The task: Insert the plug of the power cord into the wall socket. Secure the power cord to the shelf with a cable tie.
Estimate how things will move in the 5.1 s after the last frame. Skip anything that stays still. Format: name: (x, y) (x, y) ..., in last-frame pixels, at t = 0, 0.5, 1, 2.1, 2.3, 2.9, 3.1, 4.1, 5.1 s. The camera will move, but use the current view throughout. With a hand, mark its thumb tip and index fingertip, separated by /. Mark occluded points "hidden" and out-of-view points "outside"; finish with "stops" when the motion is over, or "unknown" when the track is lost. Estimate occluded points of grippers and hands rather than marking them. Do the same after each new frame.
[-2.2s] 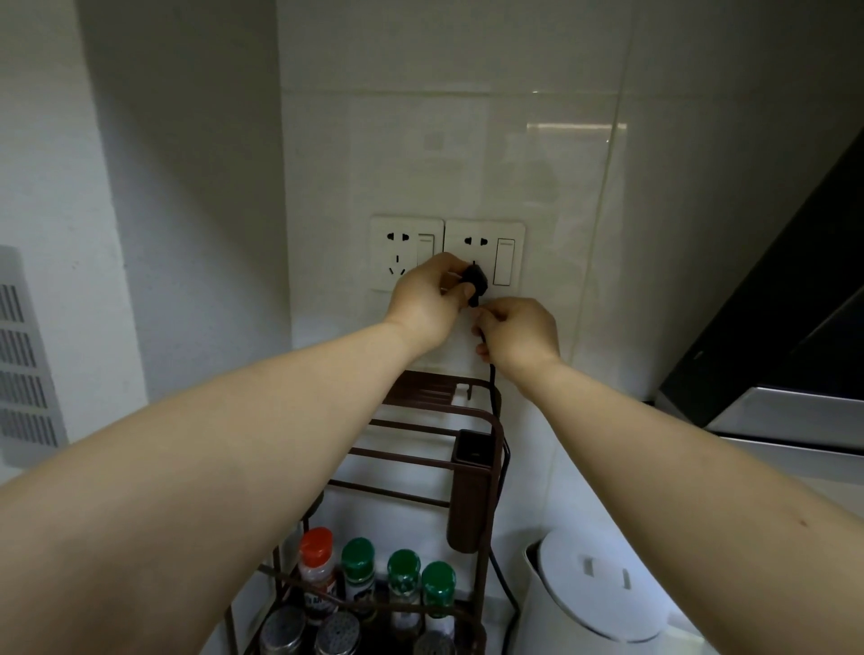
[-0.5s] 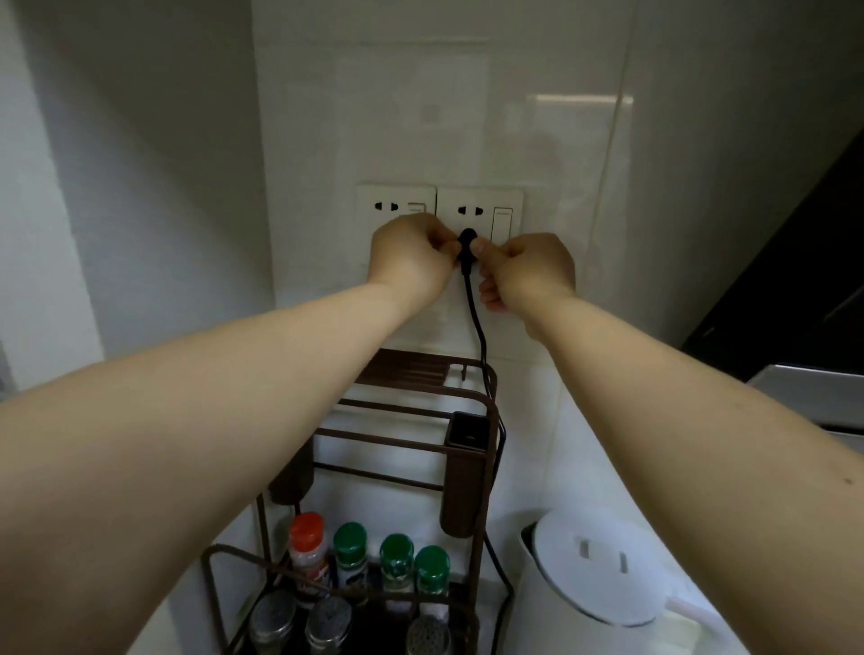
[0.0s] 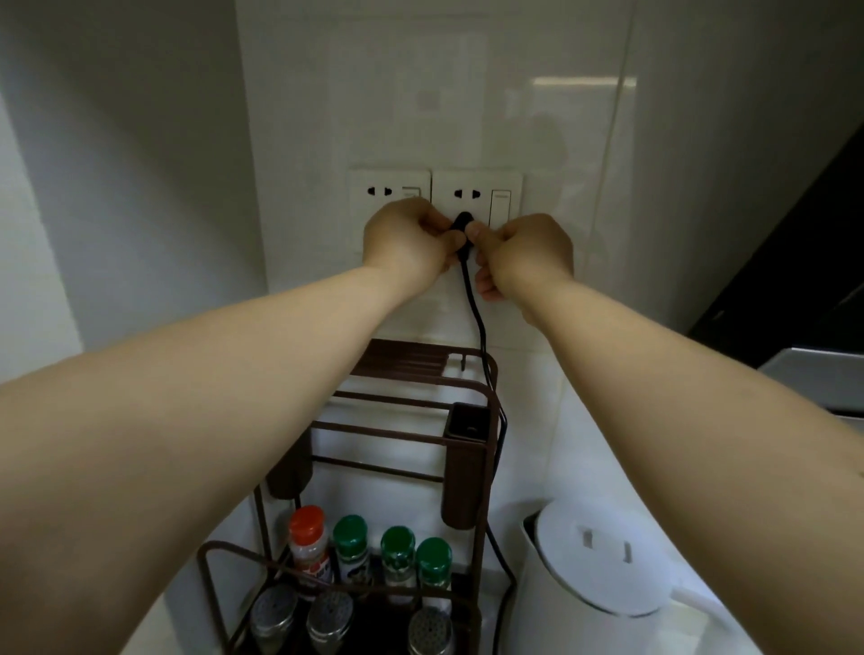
black cable tie: hidden hidden hidden outside outside outside outside (548, 412) (497, 382)
left hand: (459, 233)/(451, 236) (460, 231)/(452, 245) (472, 354)/(496, 352) (426, 409)/(463, 414) (310, 576)/(351, 585) outside outside (466, 387)/(482, 397) (477, 398)/(479, 377)
right hand: (468, 219)/(474, 260) (467, 220)/(474, 260) (500, 424)/(502, 430) (555, 535)/(537, 543) outside outside outside (559, 383)/(570, 387) (514, 386)/(484, 380)

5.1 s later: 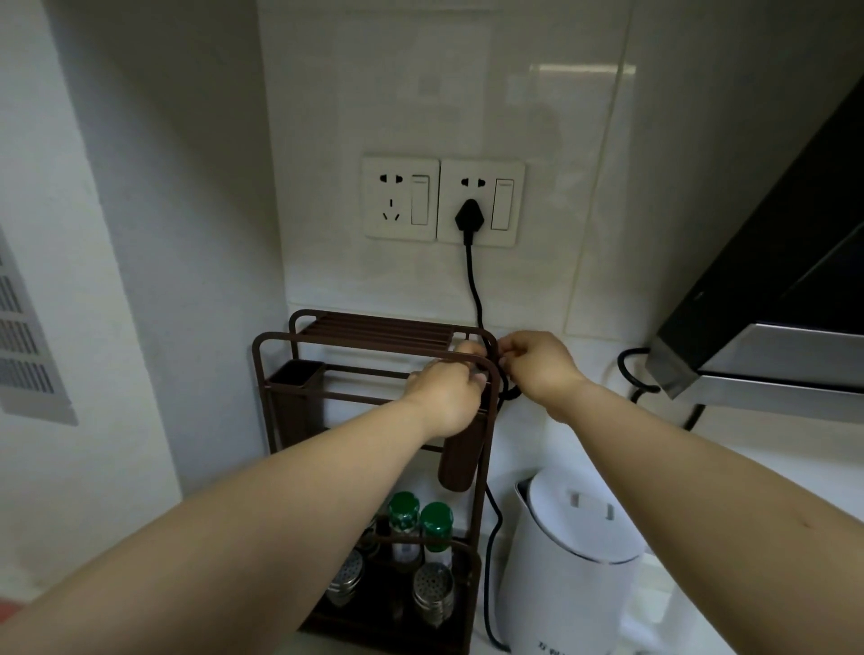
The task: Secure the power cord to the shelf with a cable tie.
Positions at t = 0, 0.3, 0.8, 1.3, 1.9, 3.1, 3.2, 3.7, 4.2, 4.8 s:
left hand: (478, 372)/(481, 353) (466, 380)/(479, 362) (469, 384)/(489, 356) (498, 372)/(493, 358) (468, 363)/(466, 377) (477, 380)/(483, 347) (477, 382)/(484, 348) (469, 386)/(484, 347) (468, 381)/(476, 363) (483, 480)/(494, 477)
right hand: (512, 362)/(485, 356) (518, 374)/(496, 350) (514, 378)/(501, 355) (500, 361)/(500, 355) (501, 360)/(505, 347) (513, 363)/(509, 352) (515, 365)/(507, 347) (507, 368)/(497, 353) (502, 359)/(498, 353) (613, 494)/(600, 472)

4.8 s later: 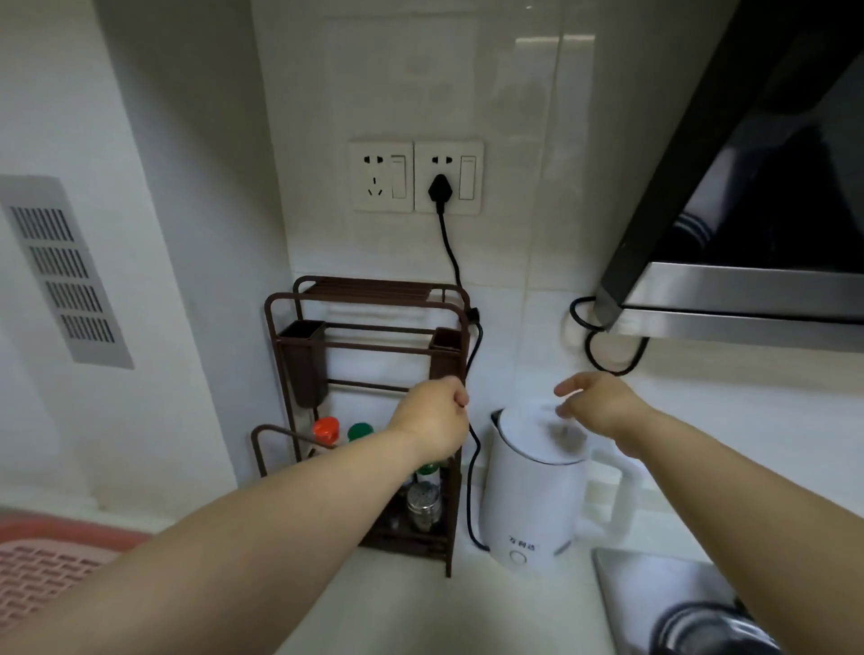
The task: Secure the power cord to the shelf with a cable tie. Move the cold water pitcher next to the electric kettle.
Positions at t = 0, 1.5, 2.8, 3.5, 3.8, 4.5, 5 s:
white electric kettle: (537, 489) (544, 503) (523, 487) (496, 457) stops
left hand: (456, 404)/(467, 403) (499, 451)/(504, 460) (522, 427)/(486, 428) (608, 489)/(615, 483) outside unknown
right hand: (562, 412)/(555, 397) (634, 482)/(625, 458) (591, 470)/(589, 448) (703, 520)/(697, 512) outside unknown

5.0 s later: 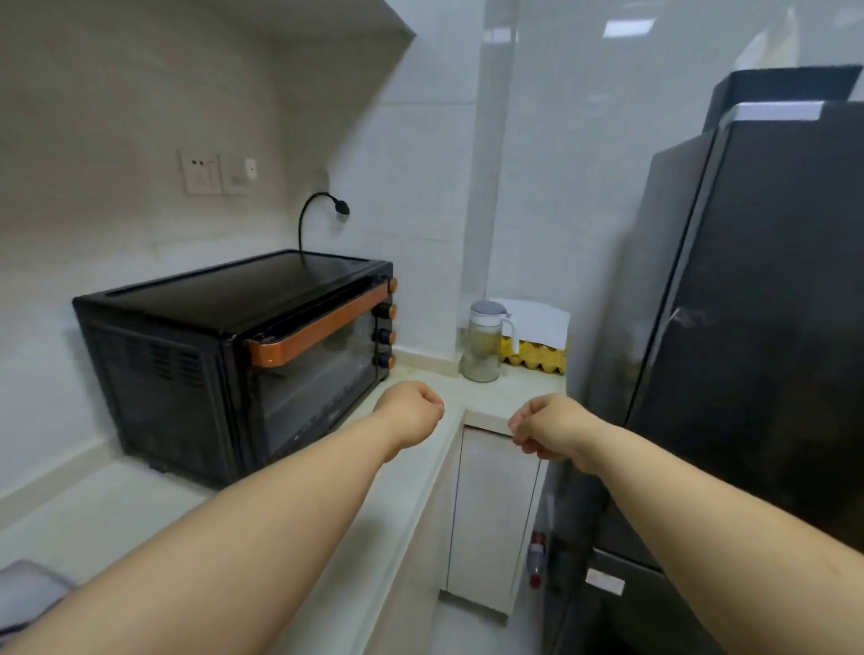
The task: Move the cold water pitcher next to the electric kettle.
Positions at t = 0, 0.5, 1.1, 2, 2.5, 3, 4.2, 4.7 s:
glass water pitcher with grey lid: (483, 343) (483, 343) (484, 336) (417, 396) (179, 594) hidden hidden hidden
left hand: (433, 406)/(443, 414) (466, 349)/(453, 343) (482, 326)/(474, 315) (427, 366)/(384, 351) (202, 540)/(72, 538) unknown
right hand: (518, 431)/(511, 431) (514, 346)/(518, 342) (510, 331)/(506, 332) (449, 363)/(451, 363) (252, 504)/(255, 488) unknown

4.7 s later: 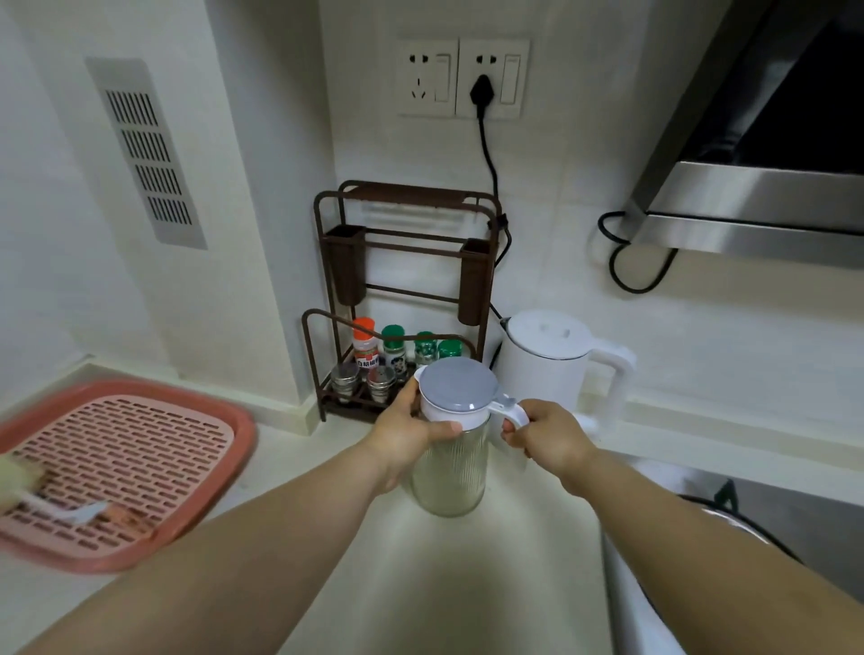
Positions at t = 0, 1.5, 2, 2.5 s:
white electric kettle: (544, 369) (544, 369) (544, 369) (536, 389)
glass water pitcher with grey lid: (452, 440) (443, 414) stops
left hand: (460, 428)/(433, 372) (503, 478)/(499, 488) (539, 361)/(516, 345) (565, 372)/(531, 346)
right hand: (515, 438)/(506, 435) (569, 466)/(573, 444) (618, 389)/(623, 370) (621, 377)/(621, 367)

